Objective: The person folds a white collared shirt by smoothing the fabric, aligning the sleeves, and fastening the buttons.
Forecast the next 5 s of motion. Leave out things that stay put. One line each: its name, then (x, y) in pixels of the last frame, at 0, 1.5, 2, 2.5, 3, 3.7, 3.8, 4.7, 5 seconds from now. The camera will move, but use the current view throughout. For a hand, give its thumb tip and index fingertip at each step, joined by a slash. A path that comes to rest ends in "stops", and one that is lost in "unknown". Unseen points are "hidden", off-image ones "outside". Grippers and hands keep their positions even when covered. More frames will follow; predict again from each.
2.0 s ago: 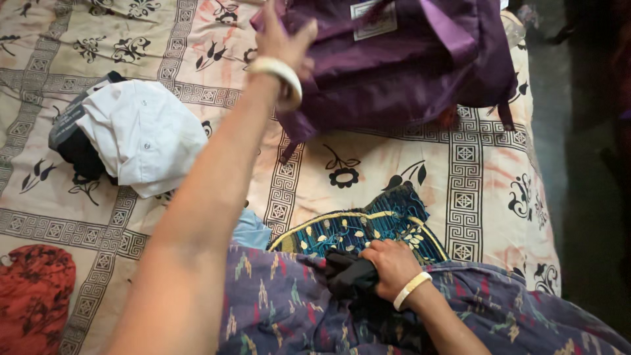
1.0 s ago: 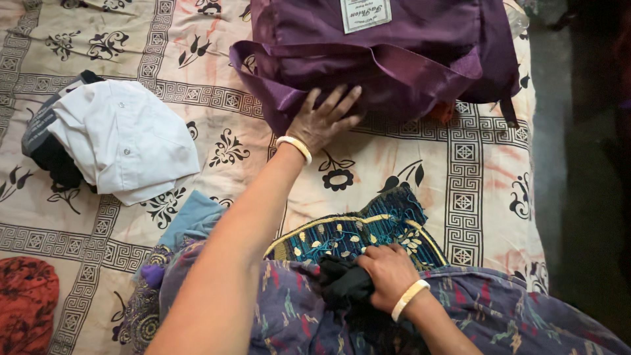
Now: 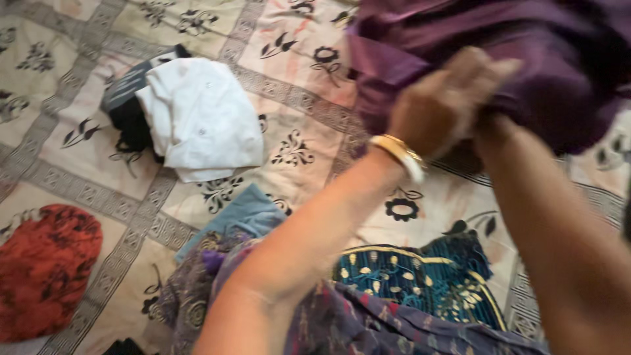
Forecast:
white collared shirt: (202, 116) (429, 269) (425, 271) (430, 276) (452, 296) (461, 293) (460, 290) (452, 268) (456, 279)
purple travel bag: (493, 59) outside stops
left hand: (473, 80)/(512, 52) outside outside/(423, 345) (385, 278)/(378, 251) outside/(432, 329) outside outside/(451, 353) (453, 320)/(443, 306) (454, 322)/(449, 311)
right hand: (481, 74)/(511, 65) (523, 340)/(550, 307) outside/(494, 354) outside outside outside outside (461, 318)/(465, 315) (460, 324)/(467, 320)

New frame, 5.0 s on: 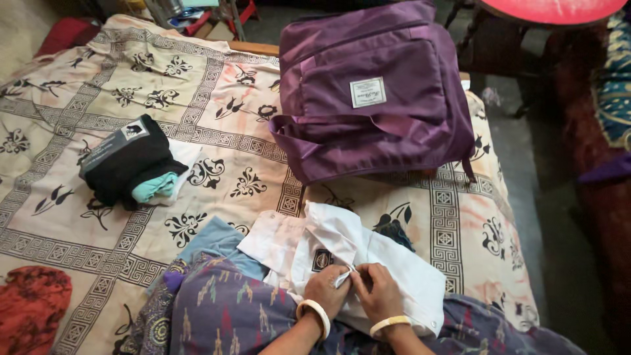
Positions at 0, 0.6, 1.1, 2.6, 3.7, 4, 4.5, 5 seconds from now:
white collared shirt: (360, 258) (345, 254) (339, 263) (348, 259) stops
left hand: (351, 276)/(349, 271) (346, 280)/(344, 275) (347, 291)/(345, 288) (346, 290)/(348, 282) (347, 290)/(347, 286) (345, 291)/(346, 287) (349, 298)/(346, 292) (348, 292)/(346, 286)
right hand: (354, 274)/(360, 272) (351, 276)/(357, 276) (353, 285)/(358, 285) (356, 290)/(358, 292) (354, 298)/(360, 294) (355, 300)/(357, 296) (353, 294)/(359, 295) (358, 291)/(363, 292)

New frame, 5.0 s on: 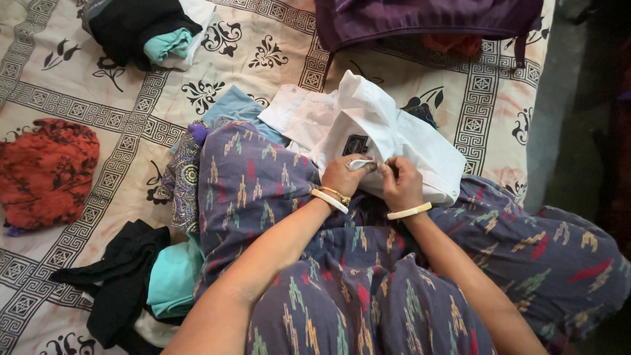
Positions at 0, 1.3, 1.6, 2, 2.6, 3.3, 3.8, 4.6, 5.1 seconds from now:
left hand: (372, 166)/(371, 162) (378, 176)/(387, 152) (377, 184)/(373, 177) (390, 179)/(392, 163) (379, 180)/(374, 174) (369, 173)/(368, 169) (377, 184)/(372, 175) (375, 184)/(372, 175) (371, 181)/(372, 176)
right hand: (383, 164)/(388, 166) (422, 146)/(421, 148) (421, 150)/(422, 150) (422, 150)/(423, 150) (418, 149)/(423, 148) (379, 177)/(382, 171) (380, 187)/(383, 183) stops

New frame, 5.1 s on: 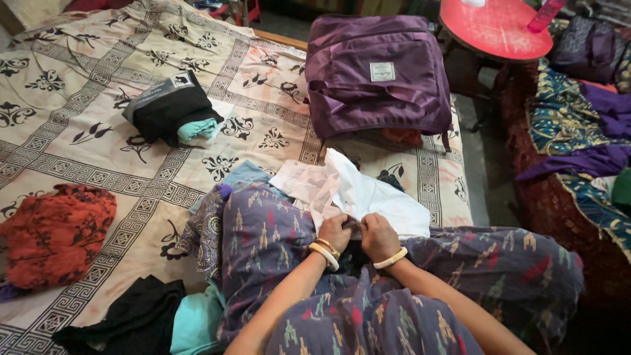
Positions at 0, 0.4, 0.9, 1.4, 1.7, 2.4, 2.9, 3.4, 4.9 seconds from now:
left hand: (353, 226)/(354, 222) (349, 229)/(353, 223) (354, 229)/(355, 225) (350, 226)/(349, 223) (344, 228)/(346, 232) (363, 238)/(357, 237) (369, 237)/(361, 233) (370, 230)/(365, 231) (359, 232)/(364, 230)
right hand: (361, 225)/(364, 223) (360, 230)/(364, 228) (362, 225)/(365, 224) (378, 208)/(380, 211) (387, 203)/(388, 206) (379, 204)/(377, 205) (363, 219)/(377, 202) (367, 216)/(385, 199) (371, 222)/(374, 222)

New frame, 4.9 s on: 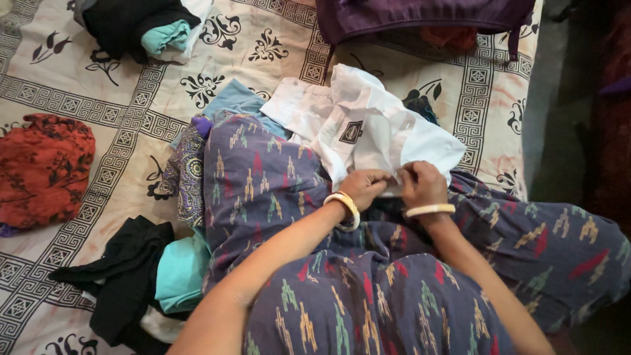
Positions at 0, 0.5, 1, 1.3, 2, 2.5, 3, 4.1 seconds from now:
white collared shirt: (375, 130) (381, 130) (397, 129) (382, 130) (372, 128) (370, 127) (369, 125) (384, 126)
left hand: (384, 182)/(390, 178) (378, 180)/(382, 179) (376, 166)/(379, 152) (416, 188)/(418, 179) (385, 179)/(390, 176) (386, 176)/(386, 175) (385, 173)/(385, 168) (370, 157)/(372, 154)
right hand: (401, 172)/(405, 172) (453, 150)/(454, 148) (490, 127)/(486, 135) (453, 145)/(452, 146) (395, 179)/(398, 172) (395, 176)/(396, 170) (400, 179)/(398, 171) (459, 153)/(467, 152)

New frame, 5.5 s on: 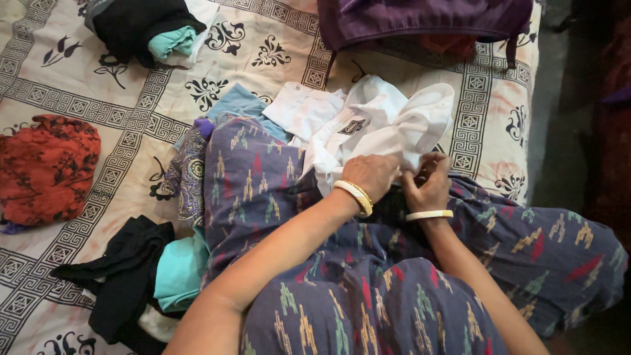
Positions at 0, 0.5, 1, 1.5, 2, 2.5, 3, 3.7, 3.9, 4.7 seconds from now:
white collared shirt: (375, 126) (393, 65) (356, 114) (363, 127) (366, 125) (366, 128) (367, 128) (367, 124) (366, 124) (364, 129)
left hand: (397, 173)/(390, 171) (418, 100)/(411, 97) (398, 144)/(392, 138) (380, 177)/(376, 172) (370, 180)/(368, 167) (374, 180)/(370, 169) (370, 181)/(370, 171) (366, 175)/(369, 170) (375, 187)/(380, 181) (393, 208)/(388, 192)
right hand: (405, 169)/(427, 157) (454, 82)/(447, 74) (409, 135)/(407, 129) (388, 172)/(390, 162) (384, 179)/(388, 172) (379, 183)/(384, 179) (383, 180)/(387, 178) (388, 180)/(388, 176) (393, 174)/(394, 168) (421, 164)/(422, 163)

